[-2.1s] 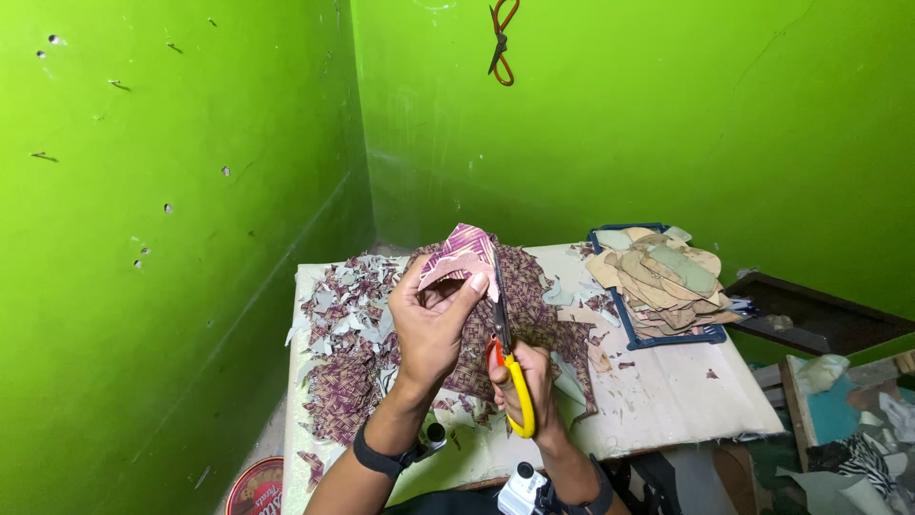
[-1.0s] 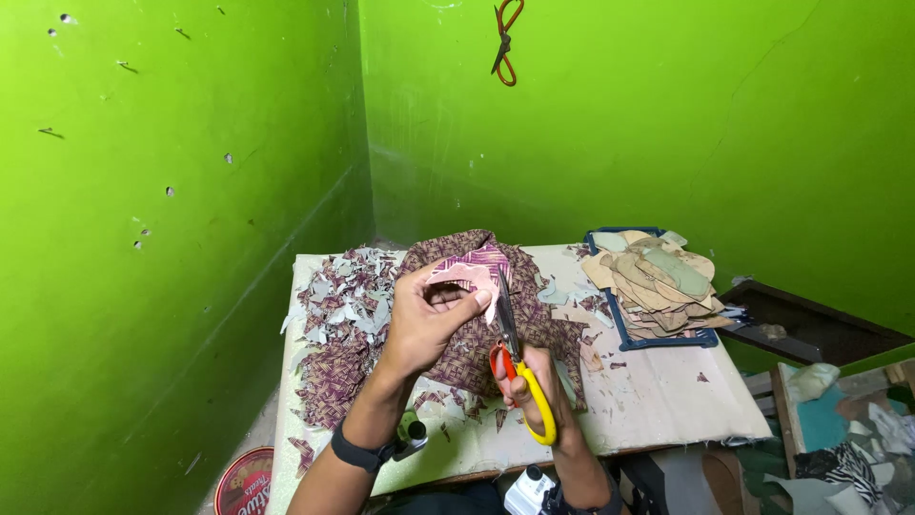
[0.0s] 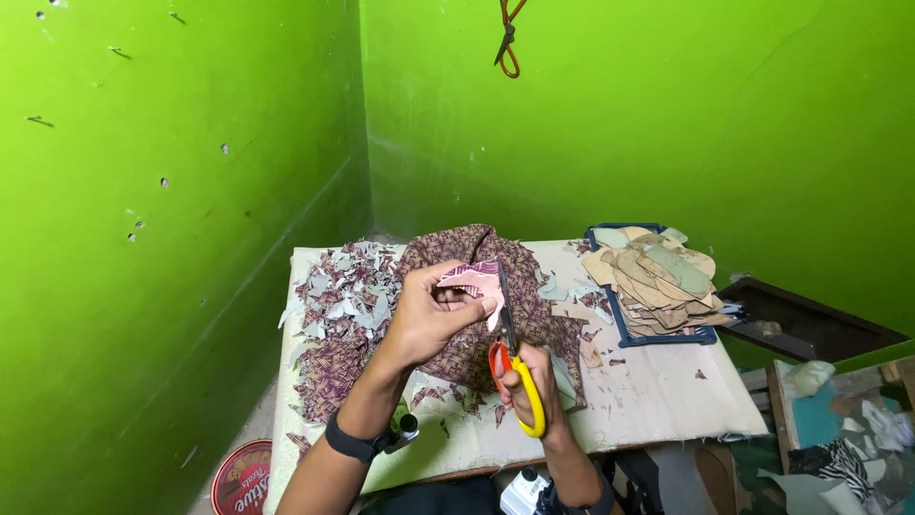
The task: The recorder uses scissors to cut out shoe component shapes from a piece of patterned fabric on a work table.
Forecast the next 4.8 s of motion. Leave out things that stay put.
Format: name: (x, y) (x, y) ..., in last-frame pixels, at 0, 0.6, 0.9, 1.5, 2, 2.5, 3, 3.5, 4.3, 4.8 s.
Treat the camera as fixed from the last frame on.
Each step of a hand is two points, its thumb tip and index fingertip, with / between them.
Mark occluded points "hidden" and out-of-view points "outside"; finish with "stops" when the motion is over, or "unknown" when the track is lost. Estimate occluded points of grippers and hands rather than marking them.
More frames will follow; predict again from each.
scissors with yellow and orange handles: (512, 351) (537, 339) (585, 325) (638, 298) (648, 278) (617, 305) (607, 303) (620, 298) (637, 300) (618, 295)
patterned fabric piece with pink template: (475, 283) (485, 282) (486, 284) (582, 314) (604, 290) (605, 236) (605, 246) (611, 248) stops
left hand: (490, 304)/(490, 289) (486, 304)/(488, 290) (491, 304)/(490, 293) (576, 335)/(577, 326) (607, 293)/(598, 295) (616, 238)/(610, 239) (613, 250)/(606, 257) (621, 252)/(616, 257) (618, 267)/(609, 270) (625, 261)/(616, 262)
right hand: (510, 379)/(502, 374) (537, 356)/(521, 350) (559, 336)/(561, 336) (593, 323)/(613, 305) (614, 294)/(630, 281) (617, 308)/(602, 311) (612, 306)/(591, 308) (629, 302)/(600, 304) (652, 310)/(627, 318) (636, 305)/(612, 323)

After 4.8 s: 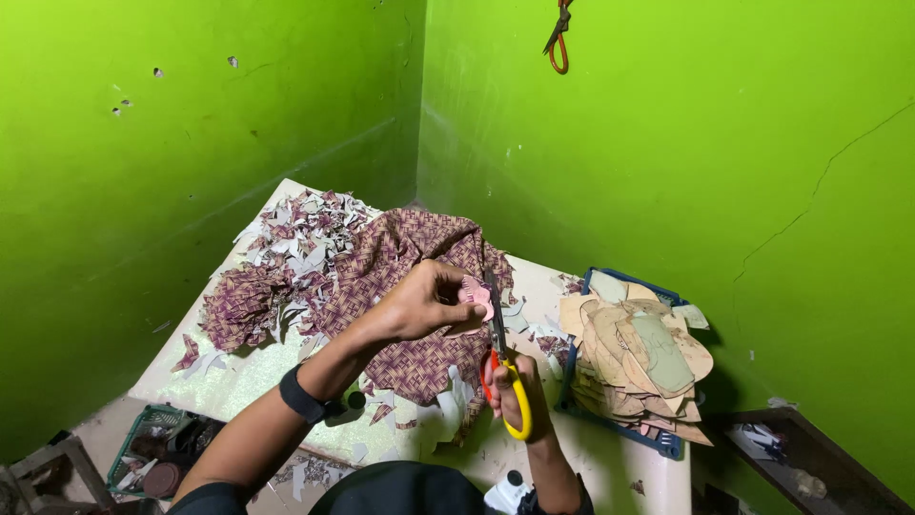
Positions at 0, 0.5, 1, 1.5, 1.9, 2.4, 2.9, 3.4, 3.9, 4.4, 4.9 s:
scissors with yellow and orange handles: (502, 353) (531, 337) (540, 336) (504, 365) (506, 363) (510, 352) (533, 320) (532, 332) (519, 333) (518, 332) (535, 319)
patterned fabric piece with pink template: (475, 299) (483, 343) (494, 335) (484, 298) (487, 301) (481, 295) (484, 331) (467, 318) (471, 323) (472, 321) (476, 340)
left hand: (481, 312)/(478, 310) (481, 366)/(484, 355) (491, 333)/(485, 336) (484, 297)/(481, 302) (487, 304)/(482, 309) (480, 298)/(474, 304) (475, 346)/(480, 319) (458, 313)/(447, 270) (464, 317)/(462, 294) (463, 323)/(469, 302) (472, 354)/(475, 308)
right hand: (501, 372)/(491, 382) (491, 352)/(508, 342) (500, 343)/(517, 338) (503, 386)/(492, 359) (504, 385)/(489, 367) (496, 363)/(496, 365) (494, 334)/(509, 325) (493, 344)/(509, 331) (482, 342)/(498, 335) (486, 343)/(496, 333) (496, 326)/(512, 321)

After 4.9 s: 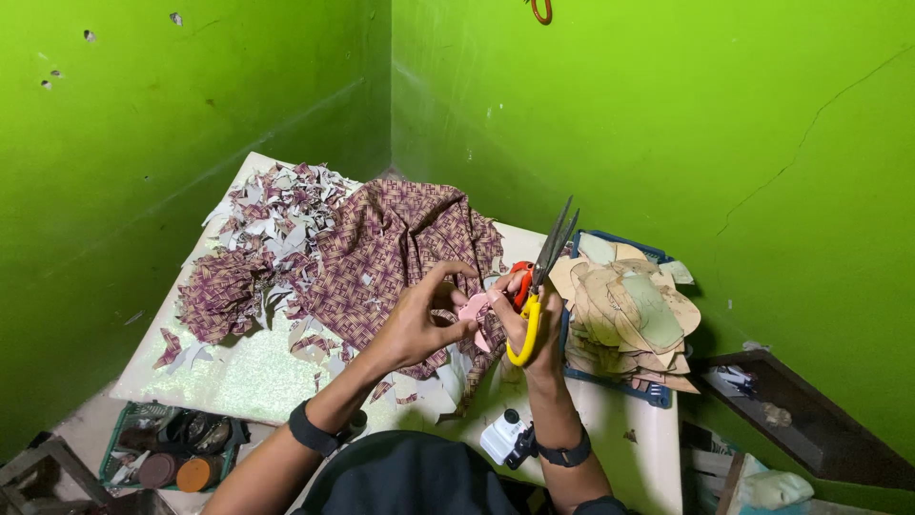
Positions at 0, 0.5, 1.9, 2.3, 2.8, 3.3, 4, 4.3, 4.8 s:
scissors with yellow and orange handles: (535, 286) (533, 281) (505, 343) (488, 342) (489, 340) (491, 340) (491, 340) (493, 342) (516, 313)
patterned fabric piece with pink template: (476, 312) (473, 311) (452, 260) (456, 264) (457, 266) (456, 266) (457, 269) (449, 265) (431, 336)
left hand: (473, 326)/(473, 279) (469, 329)/(474, 301) (451, 280)/(449, 237) (453, 290)/(458, 247) (455, 291)/(460, 249) (456, 290)/(456, 246) (463, 298)/(466, 251) (454, 296)/(455, 248) (421, 371)/(437, 326)
right hand: (495, 296)/(511, 290) (493, 288)/(511, 283) (495, 351)/(489, 344) (479, 358)/(493, 351) (475, 353)/(485, 355) (474, 352)/(486, 355) (474, 355)/(482, 346) (479, 356)/(482, 341) (466, 329)/(483, 315)

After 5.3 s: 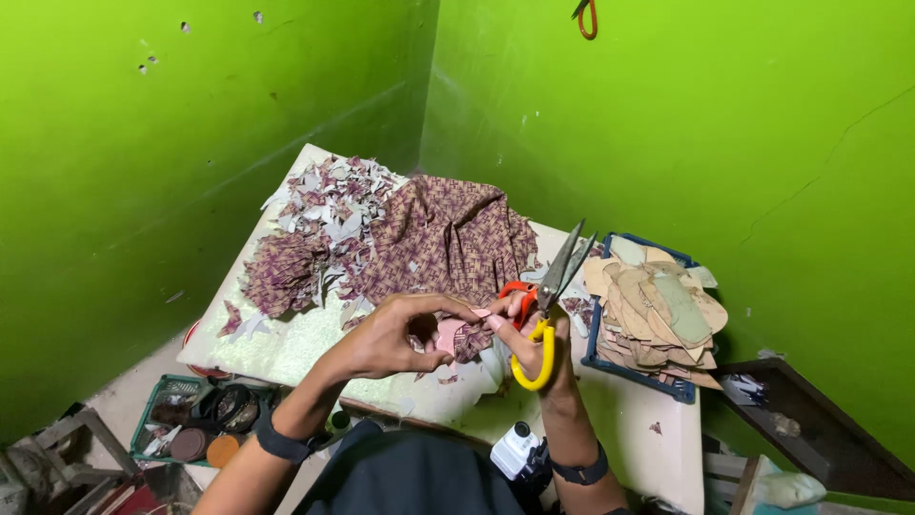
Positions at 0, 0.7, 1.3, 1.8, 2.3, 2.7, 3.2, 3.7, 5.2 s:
scissors with yellow and orange handles: (543, 308) (425, 383) (409, 381) (396, 377) (400, 373) (393, 370) (396, 369) (390, 354) (371, 302)
patterned fabric piece with pink template: (459, 333) (304, 342) (262, 326) (260, 333) (266, 331) (275, 337) (282, 339) (281, 322) (333, 296)
left hand: (443, 359)/(473, 316) (278, 373)/(331, 333) (225, 360)/(298, 326) (218, 366)/(303, 341) (225, 358)/(309, 337) (243, 369)/(320, 340) (247, 368)/(323, 342) (245, 342)/(320, 319) (325, 299)/(332, 292)
right hand: (496, 323)/(511, 312) (409, 411)/(409, 367) (400, 424)/(418, 375) (385, 420)/(413, 379) (400, 414)/(433, 387) (394, 409)/(417, 382) (380, 413)/(419, 382) (396, 395)/(415, 369) (346, 305)/(357, 298)

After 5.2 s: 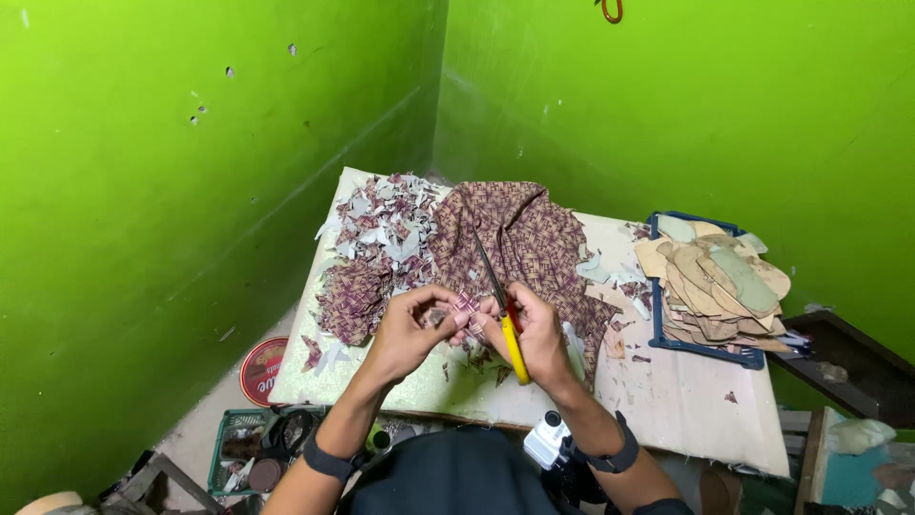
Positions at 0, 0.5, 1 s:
scissors with yellow and orange handles: (503, 310) (503, 346) (497, 344)
patterned fabric piece with pink template: (466, 310) (421, 269) (426, 279)
left hand: (464, 314)/(464, 307) (424, 277)/(419, 271) (430, 283)/(428, 279)
right hand: (480, 317)/(487, 309) (486, 367)/(514, 346) (480, 366)/(510, 348)

